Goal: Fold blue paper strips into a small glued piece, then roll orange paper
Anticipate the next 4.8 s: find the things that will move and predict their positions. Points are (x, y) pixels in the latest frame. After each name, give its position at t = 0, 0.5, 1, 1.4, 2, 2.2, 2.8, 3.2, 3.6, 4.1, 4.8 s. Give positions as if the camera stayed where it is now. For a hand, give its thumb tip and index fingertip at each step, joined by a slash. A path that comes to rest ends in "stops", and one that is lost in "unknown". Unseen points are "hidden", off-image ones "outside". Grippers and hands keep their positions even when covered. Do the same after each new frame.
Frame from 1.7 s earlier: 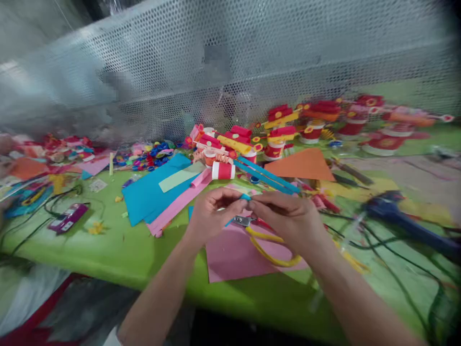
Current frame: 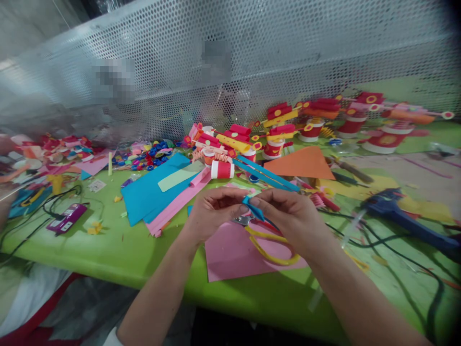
folded blue paper strip: (249, 204) (247, 198) (247, 194) (249, 193) (250, 193) (247, 193) (244, 196) (239, 190) (247, 192) (245, 195) (243, 198)
left hand: (251, 210)/(248, 195) (253, 206)/(250, 197) (248, 204)/(246, 194) (251, 204)/(245, 193) (248, 203)/(246, 193) (248, 202)/(247, 199) (250, 205)/(246, 205) (238, 189)/(236, 189) (246, 196)/(243, 193) (247, 196)/(245, 196) (242, 191)/(244, 200)
right hand: (249, 200)/(254, 211) (251, 199)/(254, 210) (247, 200)/(248, 207) (248, 198)/(249, 205) (248, 201)/(250, 210) (247, 202)/(249, 211) (245, 207)/(246, 212) (242, 202)/(247, 197) (248, 197)/(250, 198) (247, 198)/(250, 202) (246, 200)/(251, 197)

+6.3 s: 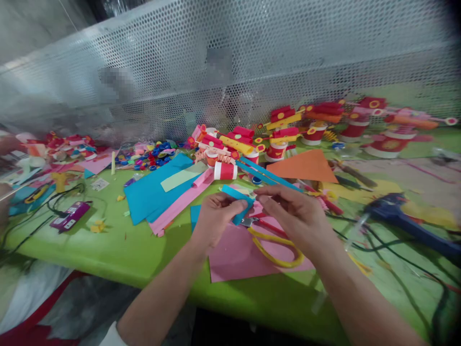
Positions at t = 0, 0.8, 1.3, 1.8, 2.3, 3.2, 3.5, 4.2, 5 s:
left hand: (250, 200)/(249, 203) (256, 206)/(252, 203) (253, 201)/(247, 201) (241, 193)/(243, 197) (253, 200)/(248, 195) (252, 199)/(247, 198) (251, 201)/(248, 200) stops
right hand: (260, 197)/(253, 195) (256, 197)/(256, 205) (249, 199)/(250, 202) (251, 198)/(254, 206) (253, 200)/(251, 204) (252, 202)/(253, 214) (248, 204)/(252, 216) (250, 201)/(249, 205) (252, 199)/(250, 199)

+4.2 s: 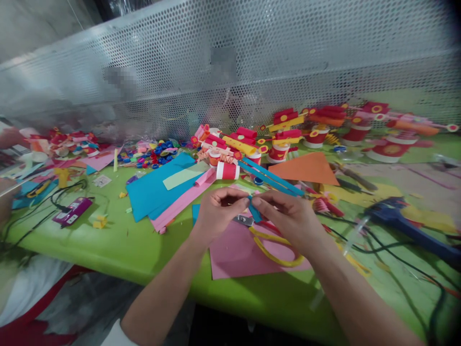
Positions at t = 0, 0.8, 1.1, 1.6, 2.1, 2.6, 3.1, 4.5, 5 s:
left hand: (253, 201)/(252, 196) (254, 203)/(251, 198) (253, 206)/(255, 199) (256, 204)/(243, 187) (249, 198)/(247, 196) (254, 199)/(251, 195) stops

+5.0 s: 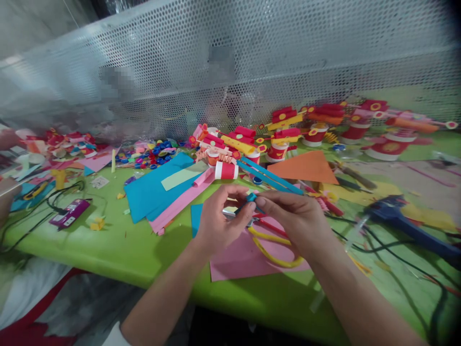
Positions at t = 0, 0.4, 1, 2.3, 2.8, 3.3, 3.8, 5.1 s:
folded blue paper strip: (251, 198) (254, 197) (251, 196) (251, 200) (248, 209) (250, 215) (246, 189) (251, 196)
left hand: (254, 205)/(250, 193) (252, 204)/(254, 196) (252, 198)/(249, 193) (253, 203)/(248, 199) (253, 201)/(249, 201) (243, 219)/(246, 212) (239, 190)/(231, 184) (251, 201)/(247, 198)
right hand: (255, 199)/(251, 198) (254, 199)/(252, 199) (252, 200)/(250, 196) (250, 205)/(250, 202) (250, 204)/(251, 206) (255, 216)/(249, 216) (247, 205)/(250, 195) (250, 204)/(252, 203)

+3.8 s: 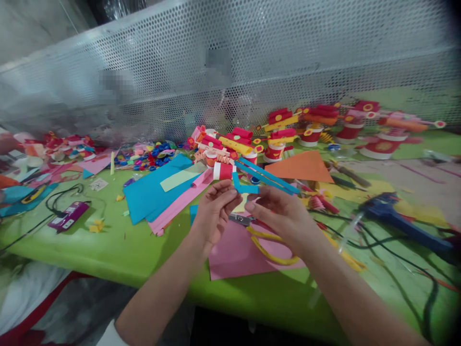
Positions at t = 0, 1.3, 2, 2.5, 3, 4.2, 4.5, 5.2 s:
folded blue paper strip: (243, 188) (248, 195) (248, 196) (246, 203) stops
left hand: (236, 189)/(229, 183) (248, 200)/(244, 197) (247, 201)/(243, 197) (244, 200)/(243, 196) (248, 200)/(244, 195) (250, 198)/(249, 194) stops

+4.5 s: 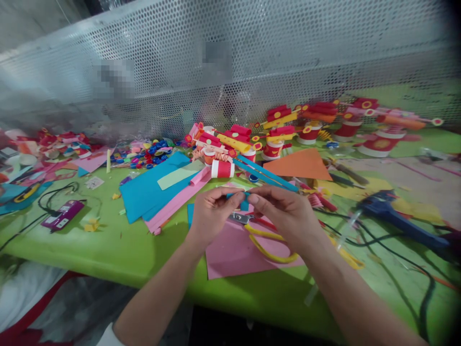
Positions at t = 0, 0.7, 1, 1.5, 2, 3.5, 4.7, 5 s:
left hand: (246, 195)/(247, 191) (246, 194)/(247, 192) (249, 199)/(241, 181) (252, 198)/(245, 189) (242, 195)/(239, 194) (246, 194)/(244, 190) (246, 199)/(247, 192) (245, 196)/(247, 196)
right hand: (246, 197)/(245, 195) (245, 197)/(246, 199) (246, 195)/(248, 196) (248, 194)/(251, 196) (248, 194)/(254, 200) (245, 204)/(248, 198) (248, 199)/(247, 197) (247, 200)/(250, 205)

